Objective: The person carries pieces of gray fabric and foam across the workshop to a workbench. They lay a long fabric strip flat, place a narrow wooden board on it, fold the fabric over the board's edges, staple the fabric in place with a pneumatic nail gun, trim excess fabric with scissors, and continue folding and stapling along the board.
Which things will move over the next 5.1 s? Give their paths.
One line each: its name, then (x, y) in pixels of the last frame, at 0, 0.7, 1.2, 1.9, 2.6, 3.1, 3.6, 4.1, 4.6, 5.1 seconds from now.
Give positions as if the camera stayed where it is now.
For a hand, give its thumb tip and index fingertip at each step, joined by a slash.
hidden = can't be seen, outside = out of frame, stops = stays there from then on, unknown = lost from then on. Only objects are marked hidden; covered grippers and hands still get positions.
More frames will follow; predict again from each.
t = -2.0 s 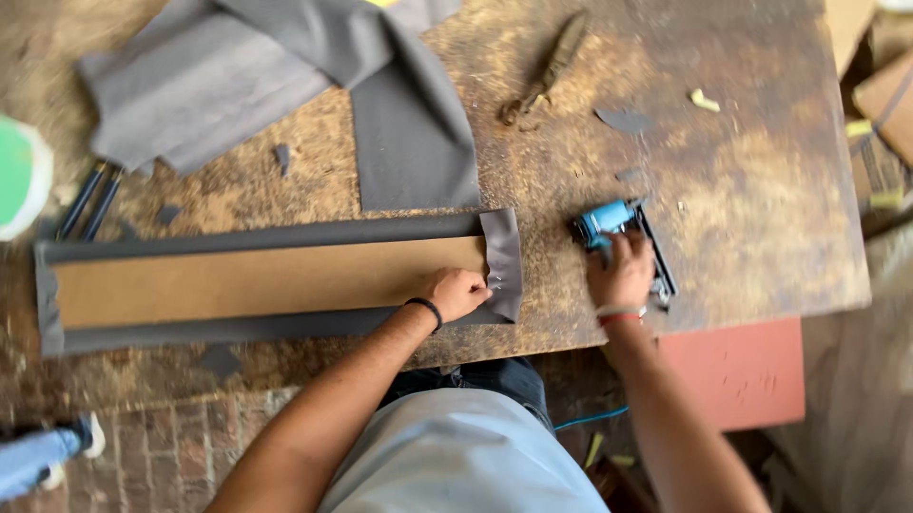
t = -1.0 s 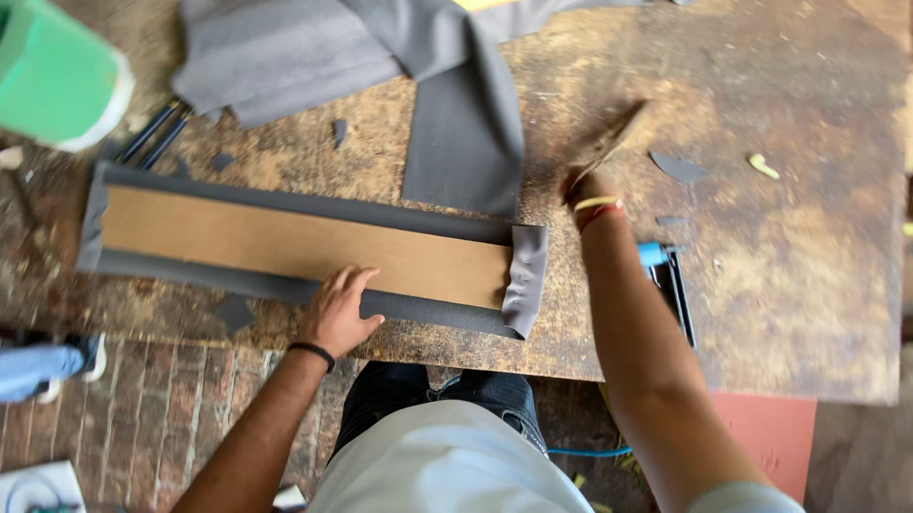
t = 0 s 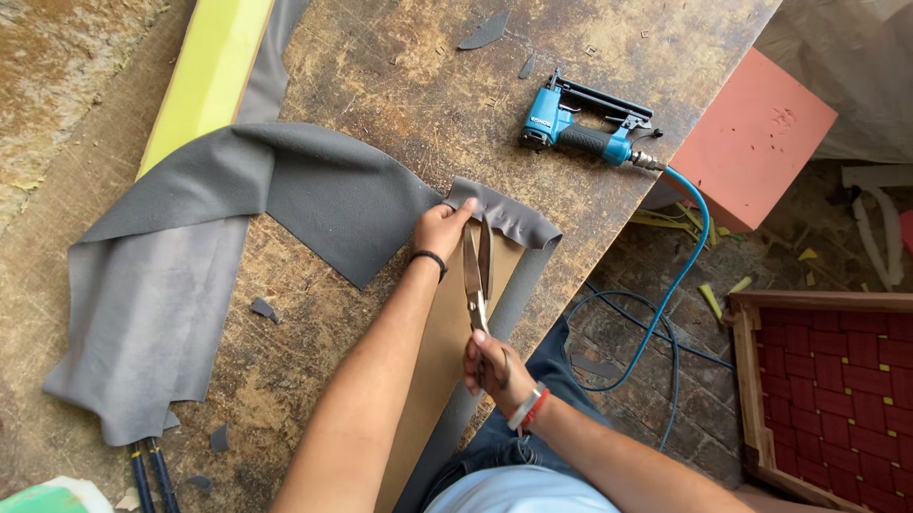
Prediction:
large metal scissors: (476, 302) (476, 281) (479, 278) (488, 275) (516, 208) (567, 199) (617, 283) (591, 267) (597, 267) (606, 268)
narrow wooden board wrapped in gray fabric: (445, 370) (438, 369) (434, 367) (432, 370) (391, 399) (376, 411) (376, 402) stops
small gray fabric offcut: hidden hidden hidden hidden (442, 221) (486, 250) hidden hidden hidden hidden
left hand: (471, 203)/(462, 223) (468, 208)/(460, 220) (461, 210)/(456, 217) (454, 217)/(451, 226) (453, 226)/(448, 234) (486, 255)/(487, 244) (522, 232)/(522, 244) (504, 239)/(503, 240) (510, 243)/(510, 242) (519, 255)/(521, 255)
right hand: (480, 332)/(474, 357) (457, 307)/(463, 333) (460, 310)/(467, 338) (477, 312)/(489, 343) (542, 228)/(566, 241) (592, 237)/(618, 247) (646, 317)/(651, 324) (617, 301)/(620, 313) (618, 302)/(638, 305) (632, 300)/(655, 301)

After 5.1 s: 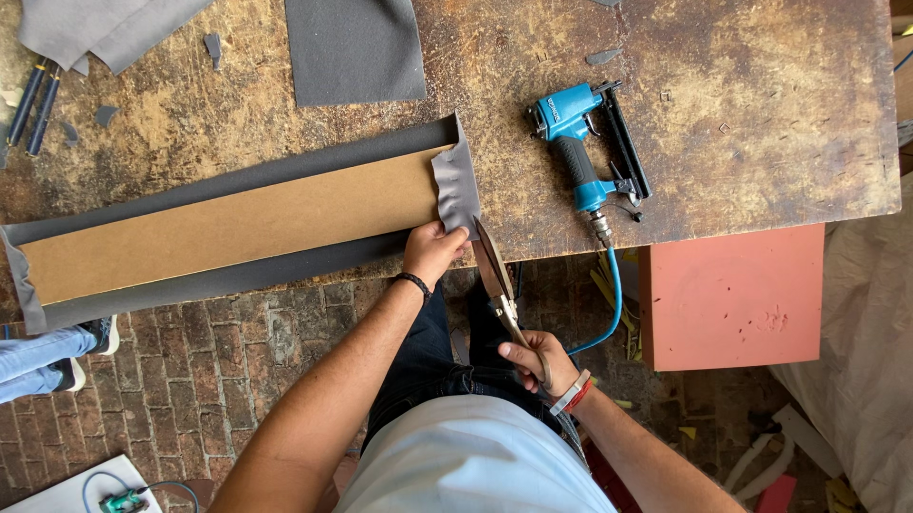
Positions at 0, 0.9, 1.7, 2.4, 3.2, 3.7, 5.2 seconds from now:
large metal scissors: (504, 304) (522, 316) (466, 295) (460, 269) (401, 222) (280, 228) (242, 220)
narrow wooden board wrapped in gray fabric: (238, 224) (238, 228) (245, 225) (249, 220) (247, 205) (273, 198) (309, 110)
trimmed gray fabric strip: hidden hidden (450, 246) (438, 257) (118, 319) hidden hidden
left hand: (463, 232)/(466, 233) (464, 250)/(465, 252) (449, 265)/(441, 278) (432, 273)/(425, 283) (161, 318)/(167, 313) (35, 245)/(27, 241) (163, 222)/(163, 220)
right hand: (503, 345)/(520, 362) (538, 350)/(553, 369) (496, 334)/(478, 353) (475, 302)/(467, 329) (415, 266)/(438, 275) (292, 270)/(327, 280) (266, 240)/(291, 217)

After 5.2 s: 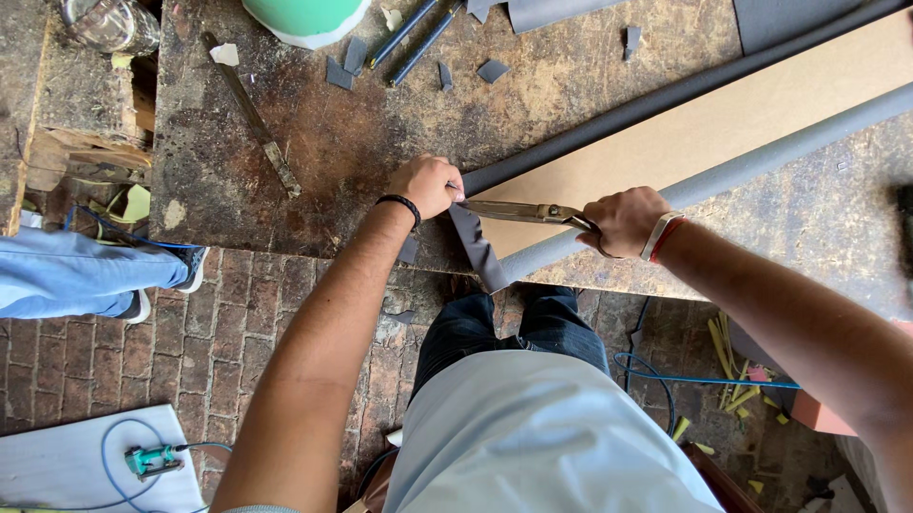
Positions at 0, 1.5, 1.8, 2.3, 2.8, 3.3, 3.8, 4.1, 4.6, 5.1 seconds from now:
large metal scissors: (542, 214) (467, 229) (499, 209) (564, 204) (543, 204) (505, 160) (465, 206) (494, 139) (517, 73) (523, 111)
narrow wooden board wrapped in gray fabric: (706, 135) (682, 129) (669, 131) (661, 115) (654, 121) (654, 121) (649, 119) (657, 110) (689, 127) (637, 163)
small gray fabric scrap: hidden (434, 198) (406, 238) (370, 214) (370, 214) (370, 214) (370, 214) (370, 214) (370, 214) hidden
small gray fabric scrap: hidden hidden hidden hidden hidden (447, 244) (440, 257) (353, 287) hidden hidden
left hand: (458, 195)/(457, 193) (434, 199)/(412, 191) (424, 236)/(400, 227) (485, 250)/(480, 245) (479, 249)/(477, 247) (449, 248)/(446, 253) (435, 259)/(433, 264) (371, 285)/(355, 295) (492, 205)/(477, 184) (657, 199)/(676, 147)
right hand: (577, 241)/(599, 225) (473, 258)/(492, 276) (526, 251)/(538, 256) (611, 202)/(640, 185) (583, 200)/(608, 177) (558, 135)/(530, 118) (494, 174)/(485, 147) (518, 154)/(524, 130) (568, 99)/(561, 76) (755, 310)/(764, 301)

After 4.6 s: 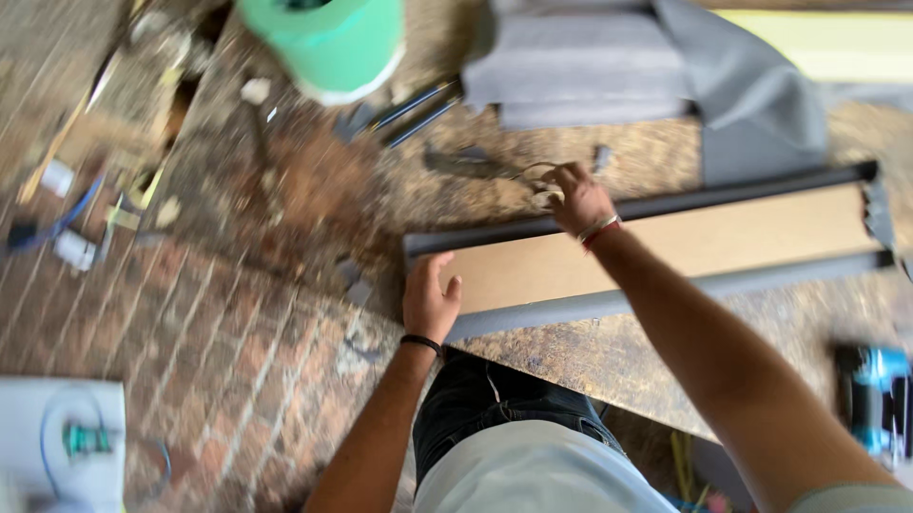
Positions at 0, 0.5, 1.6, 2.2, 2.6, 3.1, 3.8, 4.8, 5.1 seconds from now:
blue pneumatic nail gun: (876, 399) (876, 399) (876, 399) (876, 399) (876, 399) (876, 399) outside (879, 384) (859, 403)
large metal scissors: (499, 170) (498, 196) stops
narrow wooden board wrapped in gray fabric: (649, 249) (609, 267) (629, 337) (623, 344) (618, 338) (593, 335) (582, 317) (592, 309) (574, 309)
left hand: (458, 278)/(447, 256) (618, 306)/(642, 263) (780, 294)/(779, 302) (805, 321)/(787, 334) (795, 321)/(780, 323) (776, 310)/(801, 282) (753, 286)/(772, 266) (710, 311)/(728, 254) (499, 327)/(493, 280)
right hand: (550, 198)/(546, 177) (692, 441)/(702, 433) (771, 322)/(807, 317) (769, 332)/(785, 343) (789, 328)/(768, 333) (749, 312)/(734, 307) (795, 398)/(847, 397) (792, 382)/(830, 379) (775, 388)/(814, 382)

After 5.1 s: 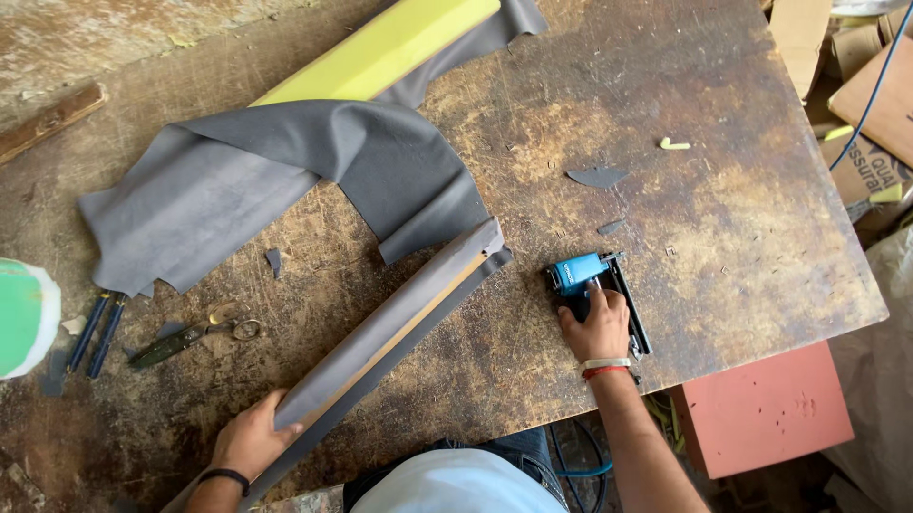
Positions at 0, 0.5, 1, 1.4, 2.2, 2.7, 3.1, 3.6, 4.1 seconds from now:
blue pneumatic nail gun: (596, 296) (598, 302) (598, 302) (598, 302) (598, 302) (598, 302) (613, 291) (386, 399) (351, 393)
narrow wooden board wrapped in gray fabric: (342, 373) (490, 227) (496, 209) (497, 237) (487, 237) (485, 242) (490, 238) (484, 243) (475, 250)
left hand: (308, 423)/(289, 382) (464, 258)/(459, 214) (326, 367)/(312, 331) (349, 355)/(352, 328) (345, 340)/(347, 328) (354, 345)/(358, 314) (343, 357)/(343, 321) (348, 351)/(344, 310) (360, 350)/(356, 307)
right hand: (564, 311)/(590, 284) (500, 326)/(504, 311) (358, 378)/(318, 341) (340, 344)/(334, 336) (359, 335)/(356, 340) (357, 357)/(362, 351) (582, 302)/(632, 271) (405, 403)/(427, 401) (376, 397)/(398, 397)

